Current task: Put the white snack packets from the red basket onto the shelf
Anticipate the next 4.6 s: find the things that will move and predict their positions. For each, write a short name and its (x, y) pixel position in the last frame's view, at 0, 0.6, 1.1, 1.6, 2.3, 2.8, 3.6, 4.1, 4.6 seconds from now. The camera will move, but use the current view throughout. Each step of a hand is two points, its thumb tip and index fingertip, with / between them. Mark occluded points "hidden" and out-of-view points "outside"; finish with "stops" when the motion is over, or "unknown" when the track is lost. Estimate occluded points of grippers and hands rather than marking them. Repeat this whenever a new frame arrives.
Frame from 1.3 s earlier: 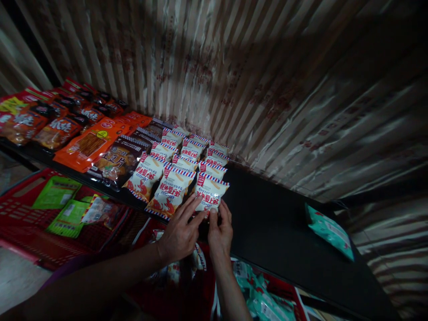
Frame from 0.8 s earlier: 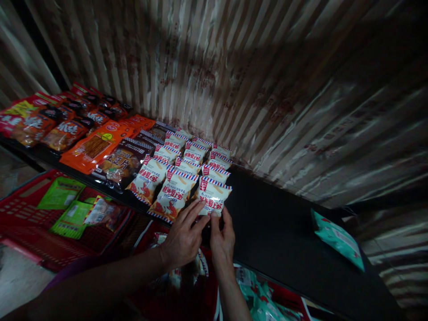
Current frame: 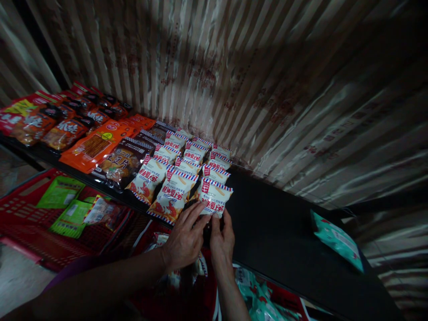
left hand: (220, 235)/(233, 220) (220, 236)/(232, 218) (224, 227)/(227, 203) (225, 225)/(226, 200) (226, 224)/(226, 199) (231, 228)/(231, 203) stops
right hand: (236, 217)/(241, 208) (236, 217)/(242, 209) (240, 216)/(247, 208) (241, 209)/(245, 204) (236, 209)/(245, 203) (243, 208)/(250, 202) (260, 172)/(256, 169) unknown

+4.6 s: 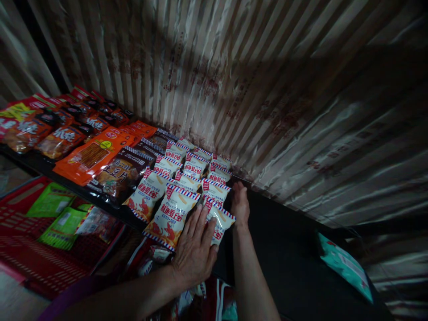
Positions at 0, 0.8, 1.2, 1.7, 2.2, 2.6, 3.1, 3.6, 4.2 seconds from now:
white shrimp snack packet: (217, 226) (210, 212) (213, 211) (210, 208) (203, 201) (206, 205) (207, 206) (207, 207) (214, 210)
left hand: (235, 250)/(237, 223) (229, 242)/(231, 218) (224, 238)/(229, 218) (228, 247)/(230, 223) (188, 252)/(195, 229) (193, 243)/(201, 222) (192, 238)/(200, 217) (195, 233)/(203, 212) (198, 234)/(204, 212)

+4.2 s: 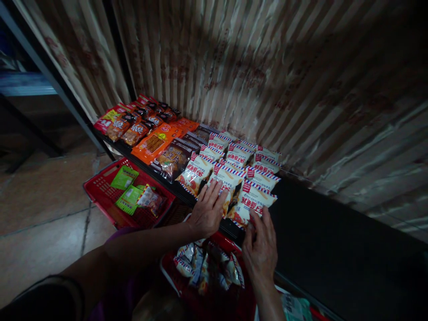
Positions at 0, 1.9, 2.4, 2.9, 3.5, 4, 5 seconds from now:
white shrimp snack packet: (251, 206) (238, 170) stops
white shrimp snack packet: hidden hidden hidden (210, 262) outside outside outside

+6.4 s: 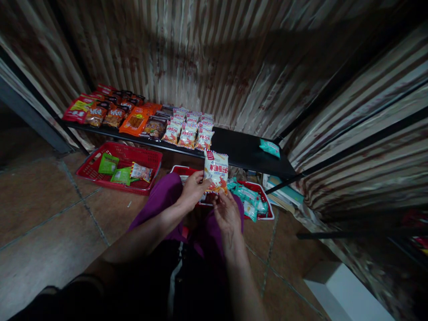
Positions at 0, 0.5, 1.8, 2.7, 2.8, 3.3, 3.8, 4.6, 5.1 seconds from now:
white shrimp snack packet: (215, 172) (211, 172) (208, 177) (218, 172) (218, 171) (209, 170) (209, 174) (206, 182) (206, 184)
left hand: (234, 184)/(232, 178) (228, 182)/(227, 178) (227, 159)/(228, 158) (225, 157)/(224, 155) (224, 156)/(223, 156) (214, 157)/(213, 158) (214, 163)/(213, 164) (223, 168)/(222, 166) (218, 168)/(218, 171)
right hand: (240, 193)/(243, 189) (237, 191)/(241, 188) (242, 196)/(247, 186) (244, 199)/(241, 195) (240, 201)/(236, 195) (240, 201)/(238, 197) (246, 196)/(246, 197) stops

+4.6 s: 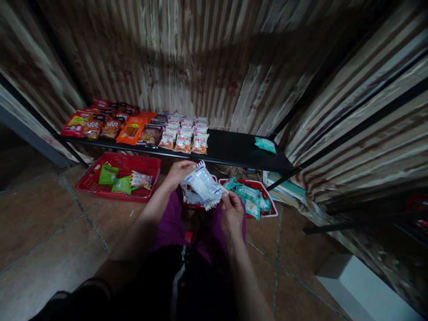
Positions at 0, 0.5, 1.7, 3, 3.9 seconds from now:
white shrimp snack packet: (204, 185) (204, 188) (203, 186) (209, 195) (217, 171)
left hand: (219, 170)/(218, 169) (214, 171)/(214, 174) (222, 172)/(220, 175) (221, 183)/(218, 187) (224, 165)/(224, 166)
right hand: (245, 196)/(247, 195) (246, 196)/(246, 195) (239, 206)/(229, 191) (231, 202)/(233, 190) (232, 177)/(235, 173)

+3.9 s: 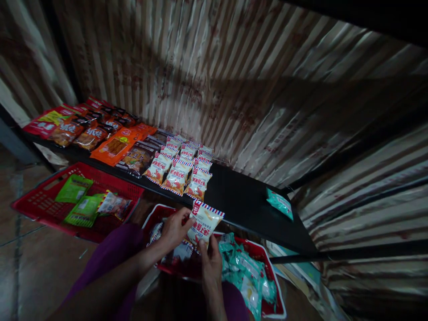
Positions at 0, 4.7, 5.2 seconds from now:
white shrimp snack packet: (203, 226) (231, 161) (231, 161)
left hand: (213, 223)/(214, 223) (206, 265)/(207, 261) (210, 258)/(210, 259)
right hand: (222, 243)/(227, 232) (208, 257)/(207, 257) unknown

